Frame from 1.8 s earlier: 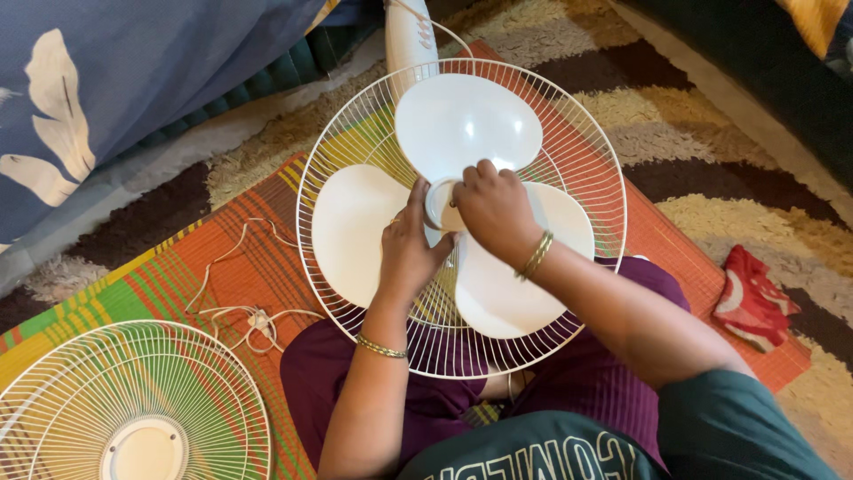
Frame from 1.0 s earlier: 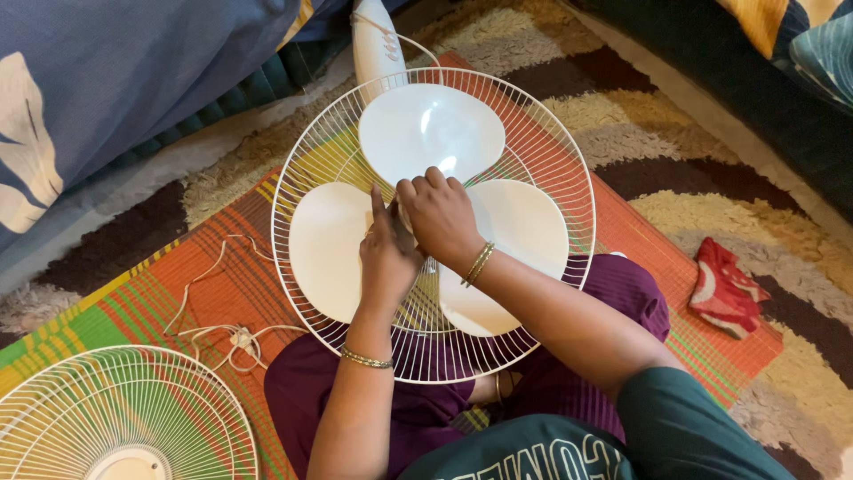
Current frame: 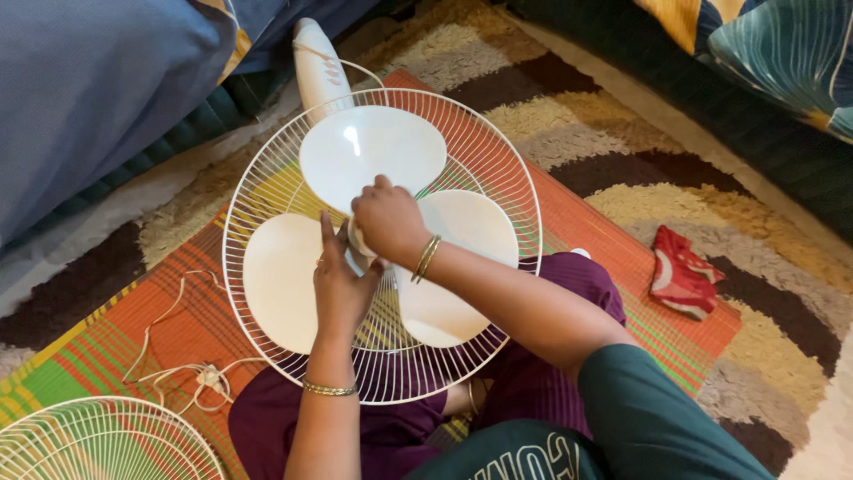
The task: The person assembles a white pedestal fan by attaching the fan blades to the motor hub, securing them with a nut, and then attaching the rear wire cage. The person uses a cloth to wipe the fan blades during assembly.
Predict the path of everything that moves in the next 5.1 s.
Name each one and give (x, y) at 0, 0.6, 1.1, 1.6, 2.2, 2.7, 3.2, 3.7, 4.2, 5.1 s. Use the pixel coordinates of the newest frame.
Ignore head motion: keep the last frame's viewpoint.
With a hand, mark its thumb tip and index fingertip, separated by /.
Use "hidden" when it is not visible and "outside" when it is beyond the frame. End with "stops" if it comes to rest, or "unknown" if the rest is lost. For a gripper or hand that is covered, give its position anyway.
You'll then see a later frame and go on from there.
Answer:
white three-blade fan rotor: (371, 233) (373, 233) (371, 240) (370, 235) (375, 240) (369, 228) (371, 224) (378, 220) stops
small white wiping cloth: (357, 239) (389, 235) (354, 234) (387, 232) (386, 244) (409, 230) (382, 257) (362, 248) (303, 266) (420, 267)
left hand: (385, 260)/(318, 214) (384, 260)/(318, 216) (380, 262)/(314, 218) (385, 260)/(318, 218) (387, 266)/(321, 222) (378, 248)/(347, 223) (373, 260)/(365, 249) (395, 275)/(384, 271) (334, 279)/(337, 275) (434, 288)/(430, 287)
right hand: (364, 224)/(365, 217) (404, 233)/(398, 230) (362, 249)/(357, 239) (389, 225)/(388, 224) (394, 257)/(390, 255) (412, 215)/(413, 215) (410, 255)/(395, 227) (412, 277)/(389, 248) (415, 272)/(391, 251) (426, 255)/(401, 245)

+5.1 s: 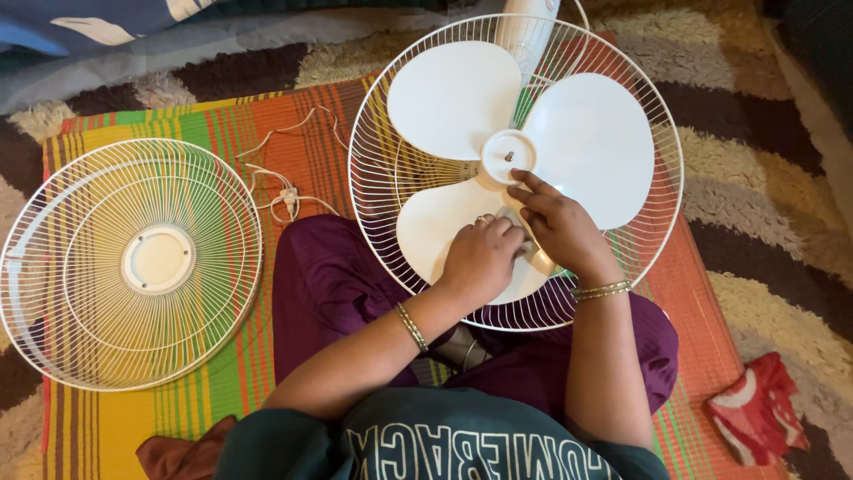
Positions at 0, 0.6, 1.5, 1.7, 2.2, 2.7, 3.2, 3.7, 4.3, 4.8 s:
small white wiping cloth: (513, 221) (494, 233) (463, 211) (401, 165) (431, 165) (474, 239) (392, 169) (506, 199) (587, 146) (570, 107)
left hand: (513, 248)/(510, 245) (484, 235)/(486, 230) (469, 242)/(471, 230) (421, 191)/(422, 178) (450, 187)/(450, 168) (471, 271)/(474, 251) (403, 193)/(406, 190) (499, 139)/(500, 127) (531, 152)/(540, 123) (534, 164)/(528, 96)
right hand: (526, 213)/(510, 191) (519, 212)/(503, 190) (515, 211)/(501, 190) (507, 215)/(500, 192) (508, 209)/(494, 190) (508, 212)/(491, 197) (474, 236)/(470, 198) (490, 217)/(499, 196) (561, 177)/(568, 165) (539, 162)/(548, 119)

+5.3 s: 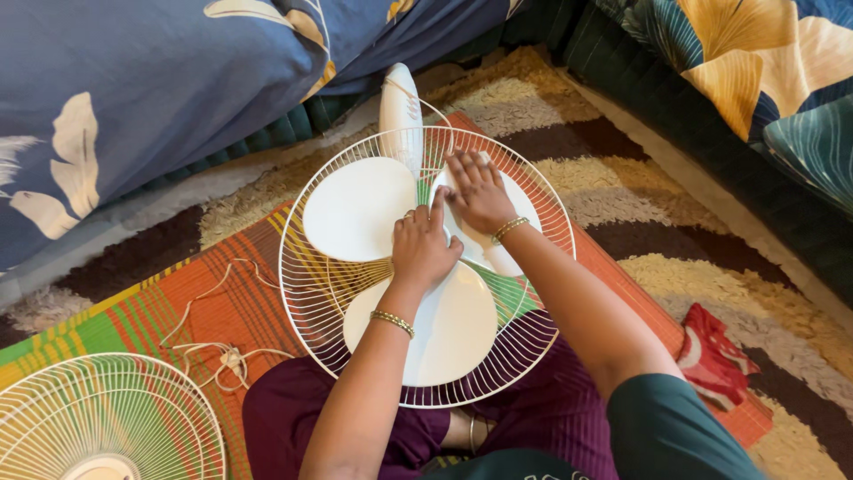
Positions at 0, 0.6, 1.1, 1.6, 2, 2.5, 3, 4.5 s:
small white wiping cloth: (477, 159) (481, 173) (484, 184) (528, 161) (561, 208) (550, 210) stops
white plastic blade nut: (611, 311) (611, 311) (611, 311) (611, 311) (611, 311) (611, 311) (614, 309) (424, 235)
left hand: (453, 240)/(439, 187) (460, 248)/(435, 176) (460, 246)/(435, 178) (449, 236)/(436, 194) (442, 225)/(424, 190) (435, 215)/(428, 196) (435, 218)/(429, 195) (424, 274)/(378, 223)
right hand: (448, 190)/(451, 154) (432, 189)/(446, 197) (487, 172)/(499, 189) (546, 164)/(542, 163) (565, 210)/(570, 214) (600, 219)/(597, 212) (595, 311)/(600, 303) (432, 226)/(421, 216)

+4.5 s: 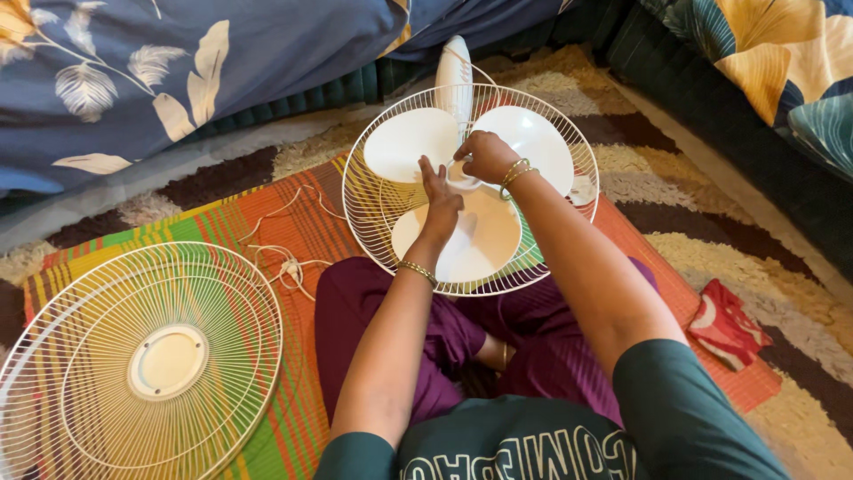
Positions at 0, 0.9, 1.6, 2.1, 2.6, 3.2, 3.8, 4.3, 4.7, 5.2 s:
left hand: (457, 205)/(422, 158) (458, 230)/(458, 199) (463, 233)/(462, 204) (485, 195)/(461, 152) (477, 203)/(445, 167) stops
right hand: (468, 168)/(459, 159) (471, 137)/(462, 145) (518, 151)/(490, 158) (502, 167)/(493, 156) (509, 167)/(492, 150) (523, 157)/(490, 164) (508, 160)/(504, 132) (520, 169)/(493, 160) (524, 161)/(495, 162) (519, 162)/(492, 161)

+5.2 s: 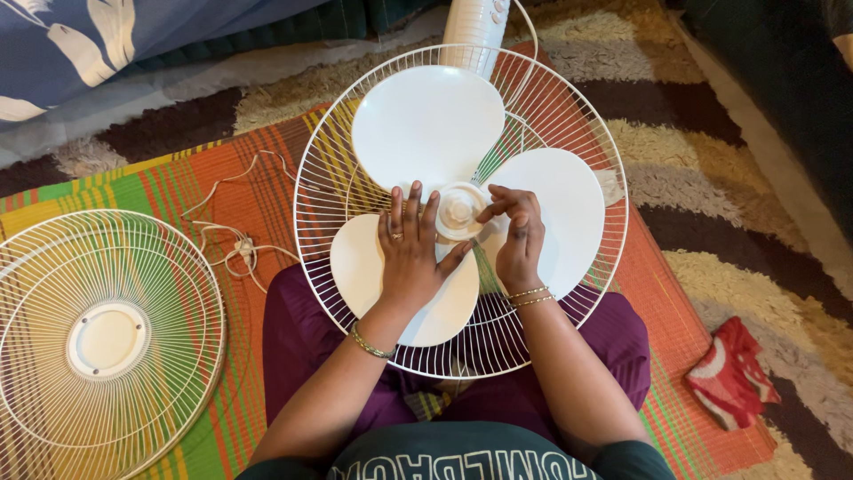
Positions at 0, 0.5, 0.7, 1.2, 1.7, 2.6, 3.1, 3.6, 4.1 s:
white plastic blade nut: (460, 211) (459, 211) (461, 210) (460, 209) (460, 211) (463, 206) (463, 202) (473, 195) hidden
left hand: (468, 245)/(432, 194) (466, 243)/(441, 217) (465, 244)/(440, 209) (465, 243)/(439, 219) (470, 248)/(436, 202) (474, 241)/(452, 194) (461, 220)/(454, 197) (477, 205)/(461, 191) (486, 199)/(477, 188)
right hand: (524, 215)/(493, 192) (529, 215)/(497, 190) (527, 214)/(496, 190) (525, 211)/(497, 188) (521, 209)/(497, 185) (516, 212)/(503, 170) (477, 209)/(499, 167) (493, 200)/(494, 185) (498, 197)/(500, 188)

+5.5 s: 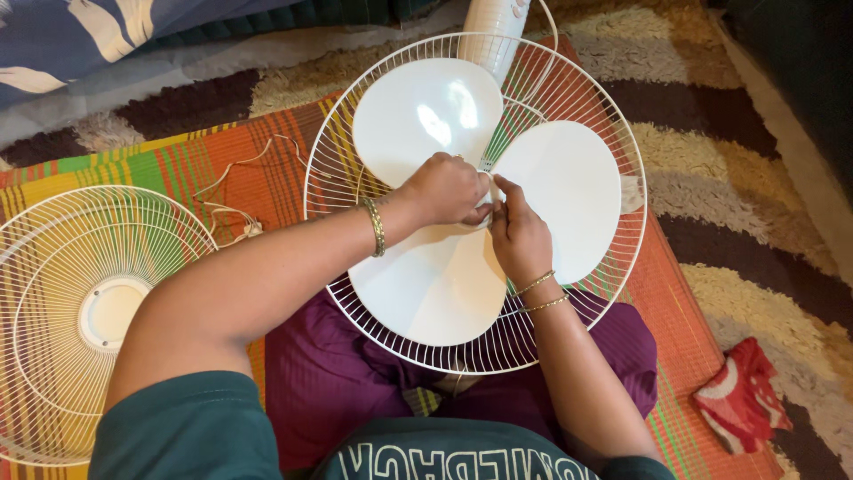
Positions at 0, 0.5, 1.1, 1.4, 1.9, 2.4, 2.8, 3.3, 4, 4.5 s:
white three-blade fan rotor: (473, 199) (474, 202) (481, 201) (481, 201) (479, 198) (476, 196) (475, 194) (477, 191) (503, 190) (508, 192)
white wire fan grille with center disc: (116, 315) (116, 315) (116, 315) (116, 315) (116, 315) (116, 315) (116, 315) (116, 315) (83, 297) (151, 126)
left hand: (487, 207)/(464, 189) (492, 192)/(464, 199) (490, 193)/(477, 191) (486, 194)/(472, 195) (470, 186)/(471, 193) (499, 192)/(478, 192) (497, 182)/(476, 192) (417, 201)/(416, 199) (175, 284)/(170, 287) outside
right hand: (497, 206)/(497, 180) (499, 208)/(497, 181) (501, 210)/(507, 197) (501, 206)/(509, 199) (504, 205)/(509, 194) (500, 210)/(510, 197) (502, 208)/(508, 194) (498, 204)/(512, 191) (521, 204)/(532, 195) (534, 206)/(541, 196)

